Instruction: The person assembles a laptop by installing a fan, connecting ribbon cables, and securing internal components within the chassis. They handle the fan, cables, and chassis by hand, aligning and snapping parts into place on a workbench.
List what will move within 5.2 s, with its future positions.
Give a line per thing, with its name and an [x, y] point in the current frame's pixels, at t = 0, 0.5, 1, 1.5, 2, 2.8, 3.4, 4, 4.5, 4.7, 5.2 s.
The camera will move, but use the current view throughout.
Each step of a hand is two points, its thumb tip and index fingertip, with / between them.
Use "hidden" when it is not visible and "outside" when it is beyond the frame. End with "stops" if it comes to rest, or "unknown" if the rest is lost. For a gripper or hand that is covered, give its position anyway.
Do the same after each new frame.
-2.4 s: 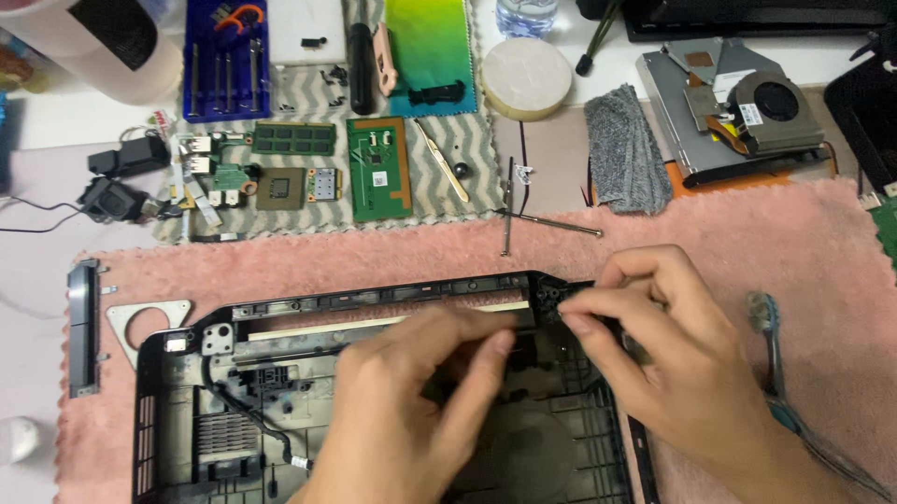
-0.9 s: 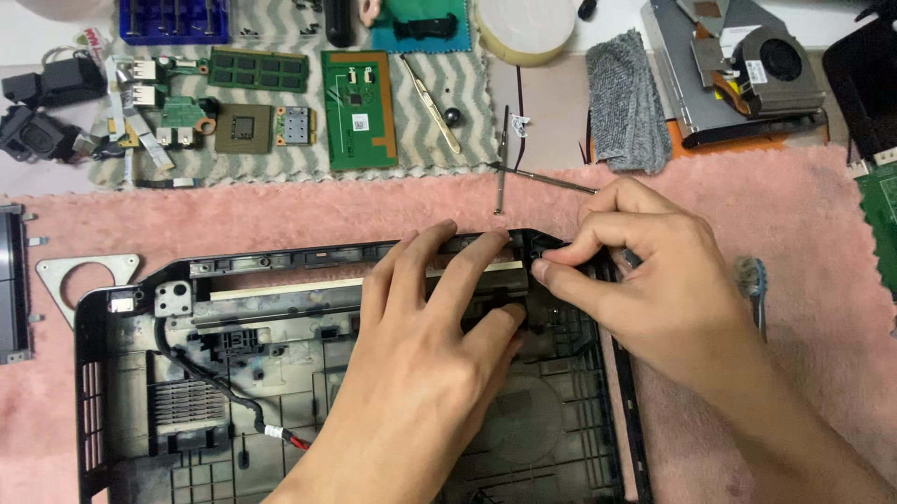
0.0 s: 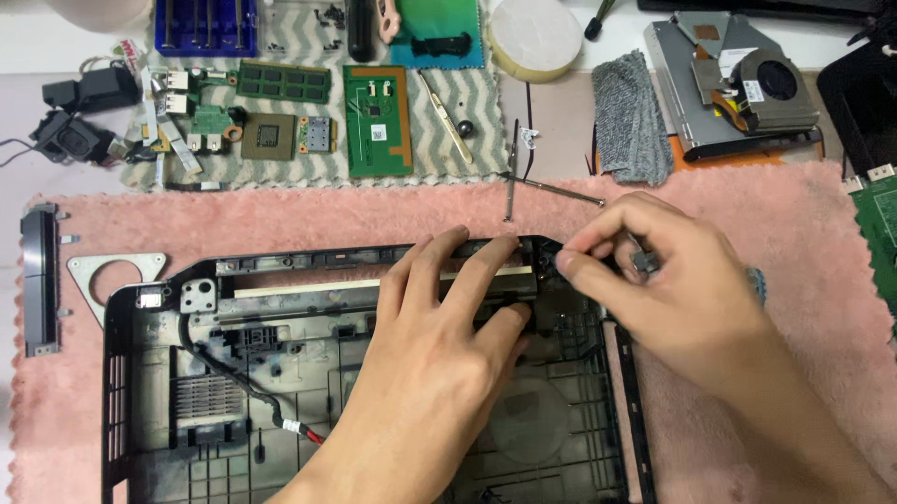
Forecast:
silver metal hinge bracket: [642, 260] [610, 227] [617, 227] [568, 285] [577, 275] [558, 270] [560, 267] stops
right hand: [565, 259]/[568, 258] [612, 280]/[610, 187] [621, 284]/[618, 214] [601, 297]/[591, 264] [605, 275]/[605, 249] [584, 259]/[582, 258] [583, 254]/[592, 264] [608, 248]/[604, 237] [584, 264]/[572, 241] [604, 251]/[579, 224] [413, 253]/[398, 232]

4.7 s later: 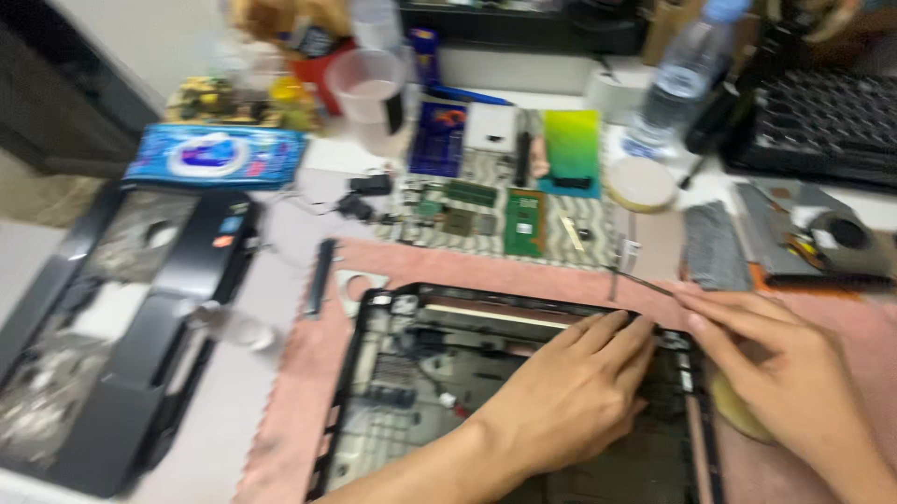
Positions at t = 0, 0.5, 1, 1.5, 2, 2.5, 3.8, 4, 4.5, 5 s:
black rectangular laptop speaker: [370, 185] [370, 185] [370, 185] [344, 154] [531, 259] [605, 430] hidden hidden hidden hidden
black laptop speaker with mounting tabs: [355, 209] [355, 209] [355, 209] [327, 170] [476, 267] [556, 449] [525, 456] stops
black power cable with white tag and red end: [428, 378] [428, 378] [428, 378] [428, 378] [428, 378] [428, 378] [435, 353] [437, 354] stops
thin black speaker wire with white sleeve: [297, 204] [297, 204] [297, 204] [282, 184] [357, 315] [459, 494] [443, 503] stops
left hand: [641, 405]/[648, 343] [376, 338]/[376, 341] [352, 329]/[357, 329] [342, 327]/[351, 327] [318, 321]/[330, 315] [381, 365]/[396, 351] [388, 366]/[395, 335] [390, 368]/[394, 335] [375, 369]/[374, 349] [409, 402]/[417, 382]
right hand: [694, 326]/[674, 303] [548, 293]/[539, 279] [351, 228]/[347, 161] [333, 185]/[315, 152] [474, 305]/[451, 252] [576, 460]/[534, 409] [458, 371]/[446, 356] [464, 374]/[455, 349] [600, 463]/[572, 427] [526, 444]/[497, 409]

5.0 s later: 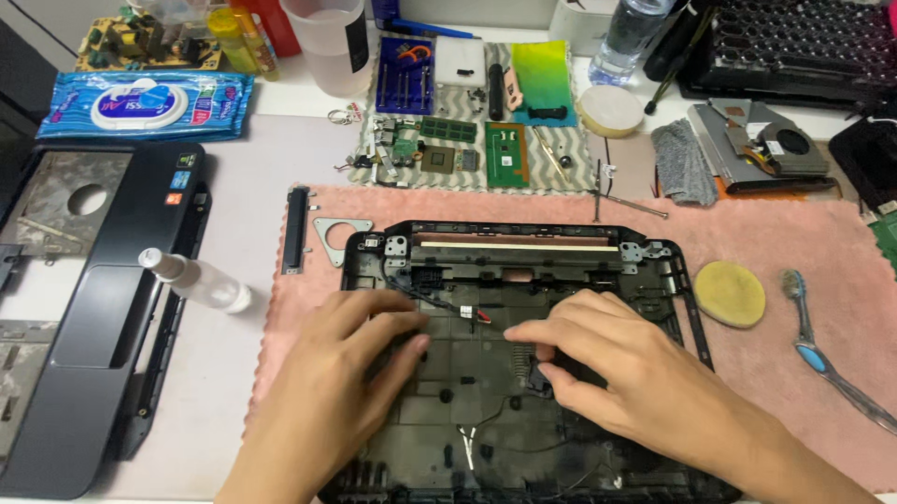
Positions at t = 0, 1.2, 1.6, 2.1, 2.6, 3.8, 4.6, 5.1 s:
black rectangular laptop speaker: hidden [622, 317] [467, 283] [383, 288] [371, 263] [365, 257] [367, 261] [371, 265]
thin black speaker wire with white sleeve: [468, 444] [468, 436] [428, 455] [419, 445] hidden hidden hidden hidden
left hand: [423, 343]/[427, 324] [451, 411]/[442, 413] [413, 462]/[435, 382] [371, 303]/[373, 257] [348, 285]/[314, 244] [355, 267]/[323, 235] [359, 270]/[333, 243] [360, 271]/[347, 255]
right hand: [543, 367]/[510, 339] [636, 339]/[610, 306] [491, 300]/[478, 217] [388, 308]/[356, 248] [391, 280]/[382, 265] [393, 285]/[383, 267] [406, 297]/[384, 279] [413, 297]/[393, 282]

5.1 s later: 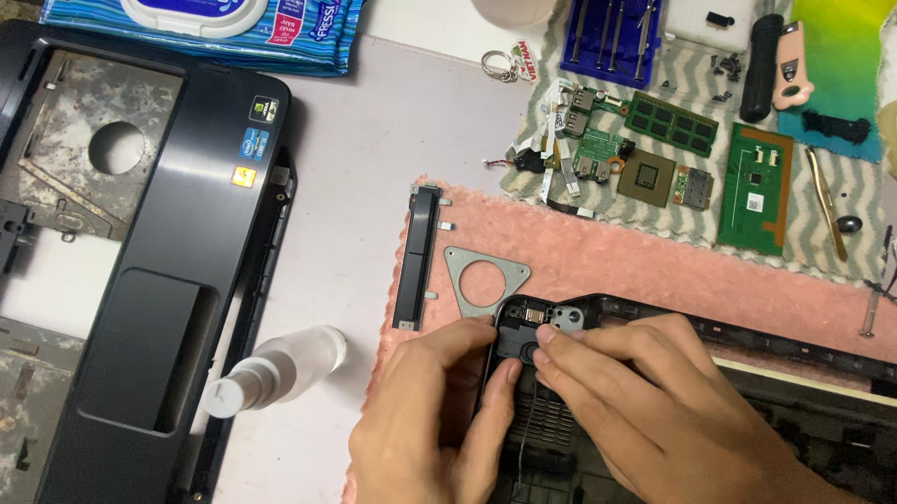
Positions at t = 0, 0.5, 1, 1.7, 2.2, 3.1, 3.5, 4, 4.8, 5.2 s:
black rectangular laptop speaker: [520, 343] [527, 341] [526, 342] [539, 348] stops
left hand: [511, 364]/[495, 332] [516, 370]/[511, 314] [491, 384]/[510, 313] [536, 364]/[521, 337] [539, 360]/[522, 339] [503, 429]/[519, 396] [559, 494]/[565, 487] outside outside outside/[549, 494]
right hand: [567, 396]/[539, 363] [562, 501]/[537, 366] [567, 412]/[551, 365] [631, 320]/[622, 322] [585, 342]/[587, 354] [743, 446]/[714, 418] outside outside outside outside

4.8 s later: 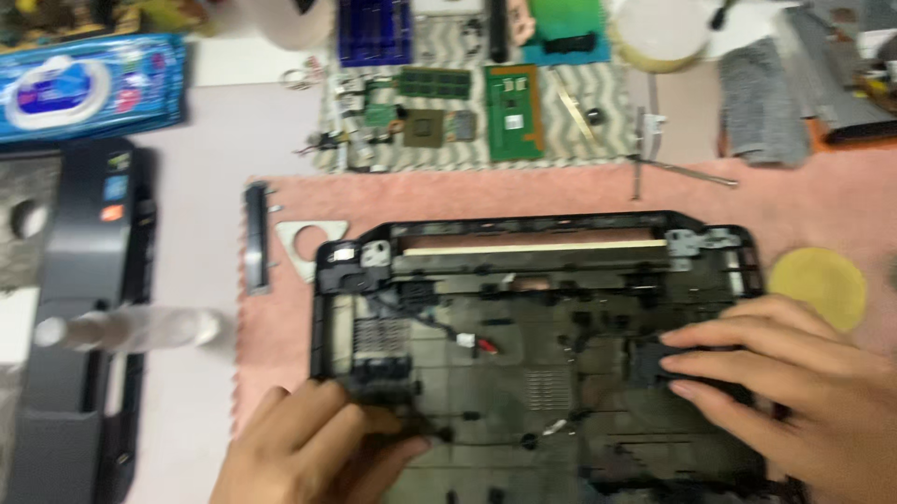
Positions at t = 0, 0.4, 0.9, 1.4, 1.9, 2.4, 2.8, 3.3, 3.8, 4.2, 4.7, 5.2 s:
black power cable with white tag and red end: [436, 323] [436, 323] [436, 323] [436, 323] [436, 323] [436, 323] [436, 323] [430, 324] [426, 314] [404, 306] [405, 306] [419, 312]
thin black speaker wire with white sleeve: [552, 428] [556, 435] [576, 466] [634, 376] [668, 349] [689, 299] [651, 287] [592, 256] stops
left hand: [432, 433]/[397, 430] [397, 418]/[395, 393] [402, 419]/[412, 380] [400, 394]/[396, 349] [424, 388]/[413, 329] [427, 386]/[418, 324] [424, 375]/[402, 314] [416, 369]/[407, 316] [410, 360]/[402, 315] [407, 358]/[401, 313] [406, 357]/[397, 313] [405, 360]/[397, 320]
right hand: [686, 392]/[660, 364] [607, 458]/[592, 396] [571, 472]/[574, 474] [618, 387]/[634, 401] [653, 363]/[665, 369] [673, 309]/[701, 320] [646, 311]/[691, 344] [455, 356]/[446, 333] [444, 328]/[429, 304] [416, 296]/[408, 289] [428, 312]/[419, 293] [461, 330]/[458, 319]

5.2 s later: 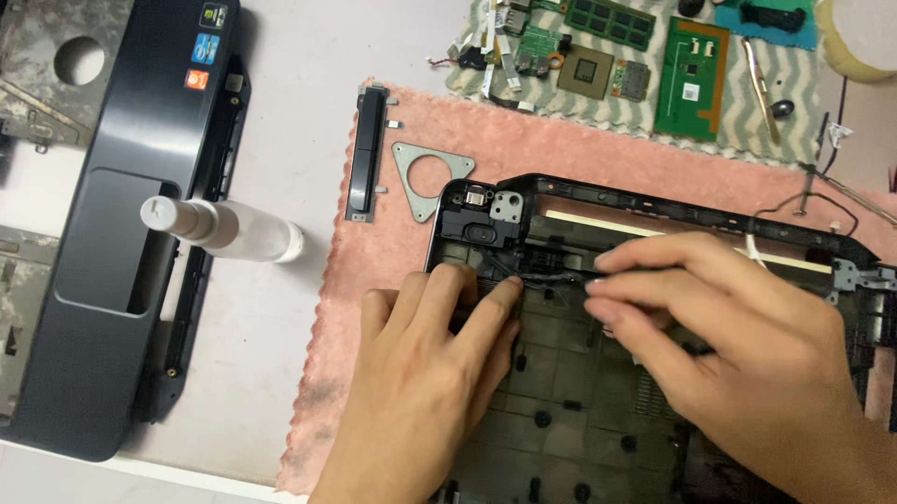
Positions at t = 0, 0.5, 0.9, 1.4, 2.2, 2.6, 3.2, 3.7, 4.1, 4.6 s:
black power cable with white tag and red end: [540, 277] [527, 268] [521, 264] [546, 258] stops
thin black speaker wire with white sleeve: [753, 249] [753, 249] [753, 249] [753, 249] [828, 241] [800, 244] [817, 242] [807, 244] [790, 246] [786, 252]
left hand: [515, 327]/[515, 281] [515, 321]/[517, 282] [511, 328]/[520, 279] [513, 328]/[522, 275] [512, 331]/[529, 282] [516, 327]/[518, 276] [513, 325]/[517, 278] [514, 323]/[515, 278] [518, 322]/[502, 263] [556, 338]/[547, 286]
right hand: [600, 309]/[594, 296] [567, 259]/[587, 265] [551, 223]/[559, 229] [589, 294]/[603, 269] [592, 271]/[576, 268] [572, 290]/[549, 271] [566, 267]/[560, 273] [573, 306]/[550, 267] [599, 324]/[561, 284] [653, 347]/[632, 297]

